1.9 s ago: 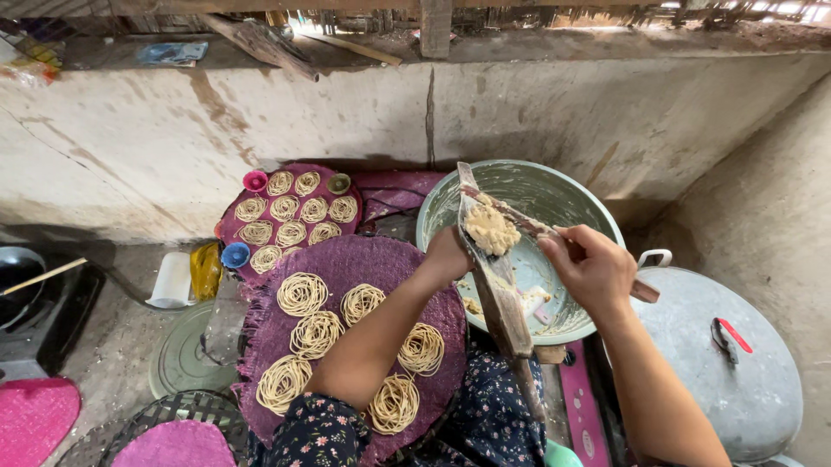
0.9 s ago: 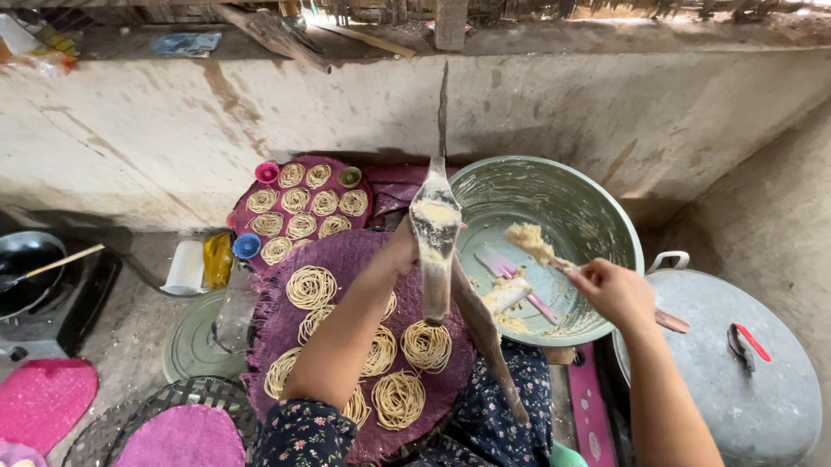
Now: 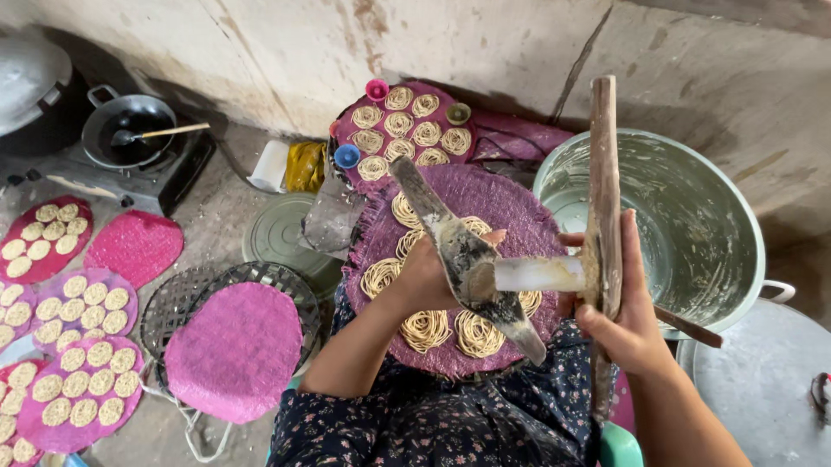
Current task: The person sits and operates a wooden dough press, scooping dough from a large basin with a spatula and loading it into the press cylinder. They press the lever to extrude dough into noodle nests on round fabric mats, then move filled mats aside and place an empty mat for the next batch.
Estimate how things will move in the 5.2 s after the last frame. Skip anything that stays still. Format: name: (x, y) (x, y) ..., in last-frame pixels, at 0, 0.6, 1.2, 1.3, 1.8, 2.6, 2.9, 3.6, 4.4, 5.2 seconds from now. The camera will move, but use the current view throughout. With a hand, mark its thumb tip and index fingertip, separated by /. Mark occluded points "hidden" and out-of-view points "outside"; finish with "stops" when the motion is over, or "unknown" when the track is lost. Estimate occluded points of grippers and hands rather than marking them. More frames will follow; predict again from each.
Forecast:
wooden press half with metal cylinder: (465, 262) (476, 287) (286, 355) (301, 359) (321, 356) (387, 378) (477, 282) (557, 302) (525, 310) (525, 316)
wooden press half with white plunger: (602, 259) (519, 287) (217, 355) (226, 348) (252, 344) (326, 321) (532, 273) (623, 286) (583, 304) (588, 325)
round purple mat with noodle nests: (454, 266) (454, 266) (463, 277) (462, 274) (454, 265) (450, 242) (439, 235) stops
left hand: (494, 296)/(502, 236) (490, 311)/(480, 290) (329, 316)/(332, 307) (337, 314)/(339, 304) (357, 320)/(358, 306) (379, 314)/(375, 293) (474, 304)/(468, 279) (488, 134)/(547, 131) (419, 149)/(457, 182) (431, 179)/(498, 187)
right hand: (581, 312)/(626, 215) (544, 378)/(555, 252) (574, 271)/(570, 279) (572, 284)/(569, 295) (514, 377)/(499, 383) (478, 369)/(456, 375) (602, 383)/(523, 337) (703, 374)/(615, 346) (673, 414)/(627, 380) (667, 447)/(634, 395)

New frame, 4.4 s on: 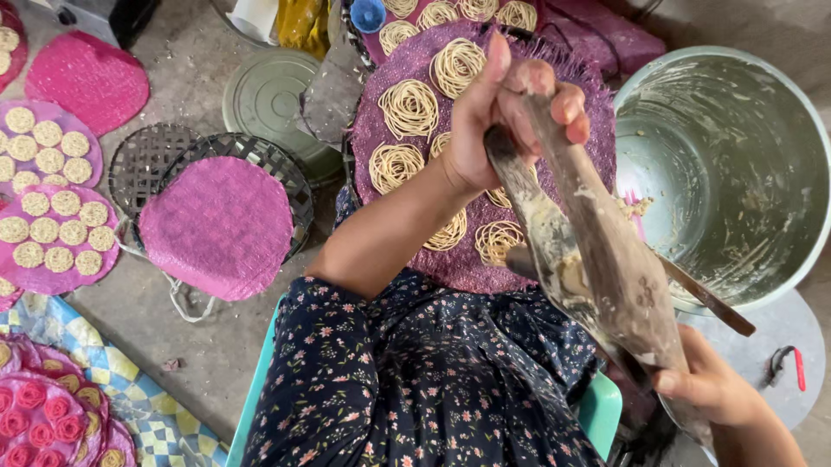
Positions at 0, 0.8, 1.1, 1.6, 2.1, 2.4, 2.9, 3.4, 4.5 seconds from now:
wooden press half with metal cylinder: (556, 263) (549, 264) (530, 264) (573, 230) (621, 202) (588, 187) (575, 191) (561, 201) (599, 184)
wooden press half with white plunger: (626, 272) (617, 289) (593, 290) (631, 266) (690, 225) (637, 198) (632, 212) (618, 211) (645, 215)
left hand: (490, 36)/(534, 101) (485, 80)/(573, 111) (531, 234)/(536, 218) (510, 259)/(507, 231) outside outside outside outside (568, 179)/(557, 186)
right hand: (665, 381)/(621, 333) (645, 402)/(623, 346) (624, 391)/(604, 328) (636, 368)/(620, 321) (701, 329)/(643, 281) (657, 264)/(621, 268) (651, 295)/(634, 278) (635, 299)/(630, 270) (643, 299)/(634, 280)

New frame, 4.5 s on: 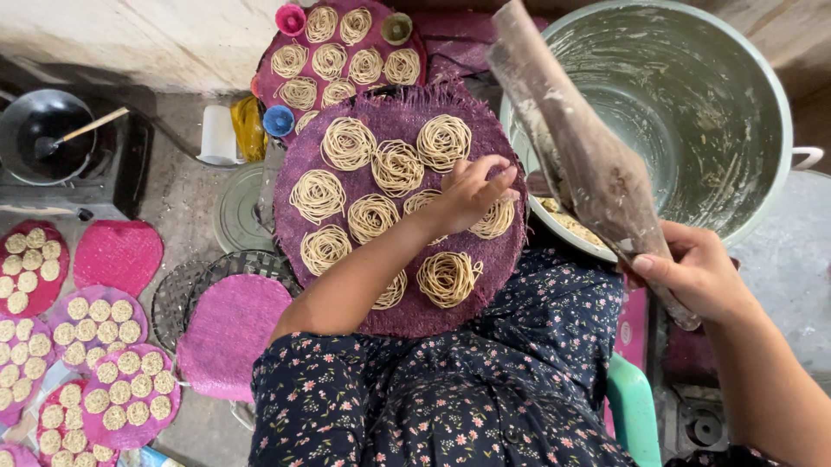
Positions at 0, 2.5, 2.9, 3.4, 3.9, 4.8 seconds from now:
wooden press half with metal cylinder: (548, 169) hidden (611, 307) (676, 327) (680, 302) (684, 265)
wooden press half with white plunger: (604, 179) hidden (650, 302) (723, 319) (734, 289) (744, 248)
round pink fabric mat: (234, 335) (229, 326) (144, 197) (370, 185) (411, 185) (432, 183)
left hand: (510, 179)/(513, 185) (248, 336)/(210, 320) (182, 269)/(115, 238) (468, 209)/(483, 159) (533, 204)/(536, 151) (322, 231)/(313, 235)

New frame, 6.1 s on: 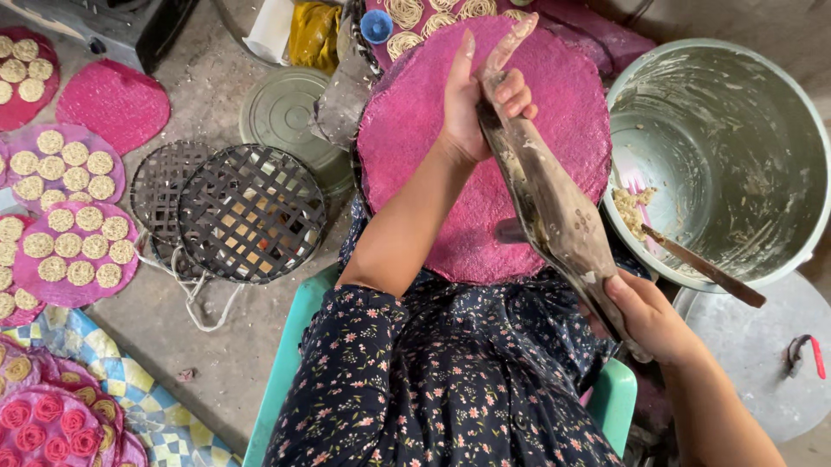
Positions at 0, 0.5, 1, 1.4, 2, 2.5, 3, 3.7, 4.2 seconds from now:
wooden press half with metal cylinder: (532, 223) (525, 219) (528, 227) (518, 266) (511, 253) (534, 232) (452, 196) (407, 299) (416, 296)
wooden press half with white plunger: (571, 223) (577, 231) (581, 241) (566, 279) (559, 273) (578, 251) (487, 186) (341, 214) (371, 217)
left hand: (463, 35)/(526, 22) (458, 15)/(529, 9) (443, 16)/(520, 12) (436, 70)/(515, 76) (513, 227)/(531, 229) (488, 244)/(494, 221) (491, 207)/(485, 168) (392, 197)/(384, 178) (413, 199)/(404, 188)
right hand: (615, 280)/(588, 292) (625, 303)/(607, 296) (630, 315)/(625, 279) (609, 345)/(602, 311) (599, 341)/(590, 311) (606, 326)/(591, 301) (535, 260)/(517, 237) (522, 245)/(518, 237) (524, 242)/(511, 224)

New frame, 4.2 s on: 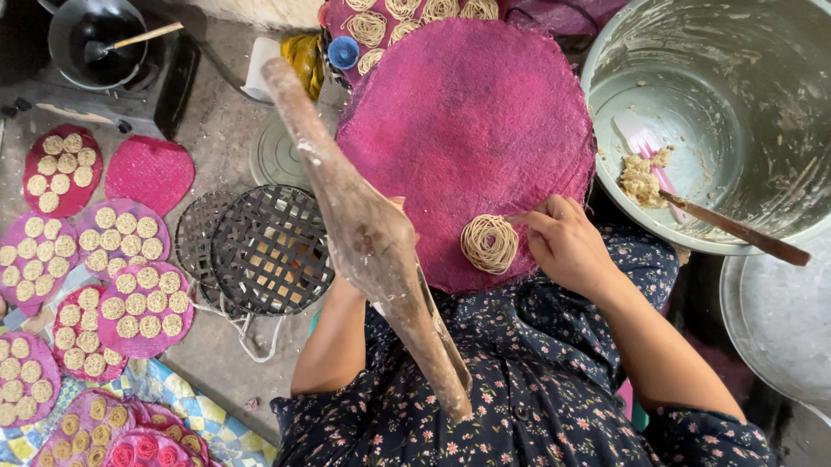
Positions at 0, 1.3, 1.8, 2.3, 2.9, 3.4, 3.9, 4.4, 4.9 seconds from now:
wooden press half with metal cylinder: (428, 309) (560, 166) (538, 95) (512, 66) (478, 81) (497, 78) (484, 76) (461, 79) (413, 141)
wooden press half with white plunger: (370, 240) (805, 248) (676, 142) (667, 134) (633, 142) (643, 140) (633, 142) (608, 143) (526, 206)
wooden spatula: (725, 224) (725, 224) (725, 224) (694, 228) (665, 228) (605, 202) (599, 200) (586, 196) (598, 194)
left hand: (407, 215)/(399, 205) (559, 185)/(549, 165) (584, 137)/(601, 85) (549, 108)/(557, 59) (525, 117)/(531, 66) (543, 113)/(542, 65) (527, 115)/(531, 63) (504, 112)/(505, 55) (460, 190)/(474, 127)
right hand: (533, 234)/(515, 217) outside (687, 220)/(717, 185) (685, 235)/(681, 235) (636, 226)/(632, 216) (577, 208)/(576, 206) (580, 210)/(578, 207) (586, 203)/(583, 196) (608, 204)/(599, 200)

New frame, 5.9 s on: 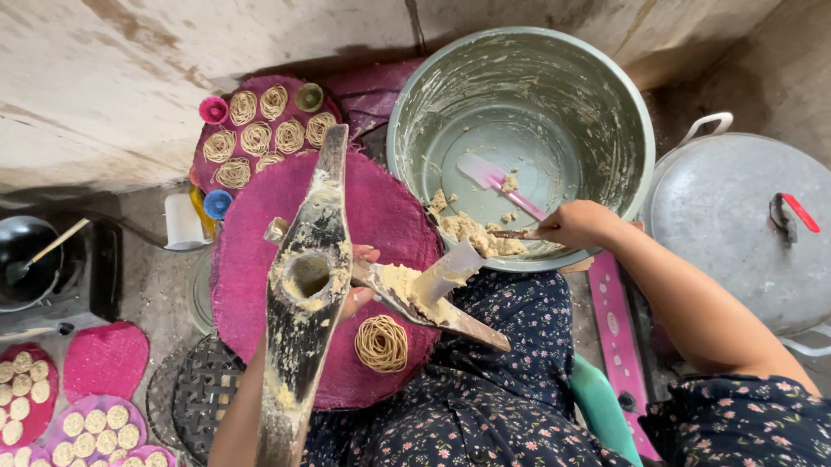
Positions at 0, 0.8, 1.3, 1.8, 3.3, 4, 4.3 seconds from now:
wooden press half with metal cylinder: (309, 275) (297, 289) (325, 274) (364, 240) (458, 200) (464, 183) (464, 181)
wooden press half with white plunger: (415, 296) (423, 293) (428, 283) (446, 270) (488, 246) (497, 227) (495, 229)
wooden spatula: (539, 235) (585, 244) (558, 249) (541, 236) (598, 52) (627, 78) (557, 125)
left hand: (368, 291)/(366, 254) (365, 306)/(356, 255) (381, 292)/(381, 246) (409, 260)/(412, 229) (466, 198)/(465, 184) (457, 184)/(450, 174) (454, 183)/(453, 178)
right hand: (540, 234)/(542, 228) (583, 248)/(573, 248) (546, 252)/(552, 250) (538, 239)/(535, 237) (575, 104)/(533, 106) (568, 121)/(562, 104) (529, 147)/(512, 137)

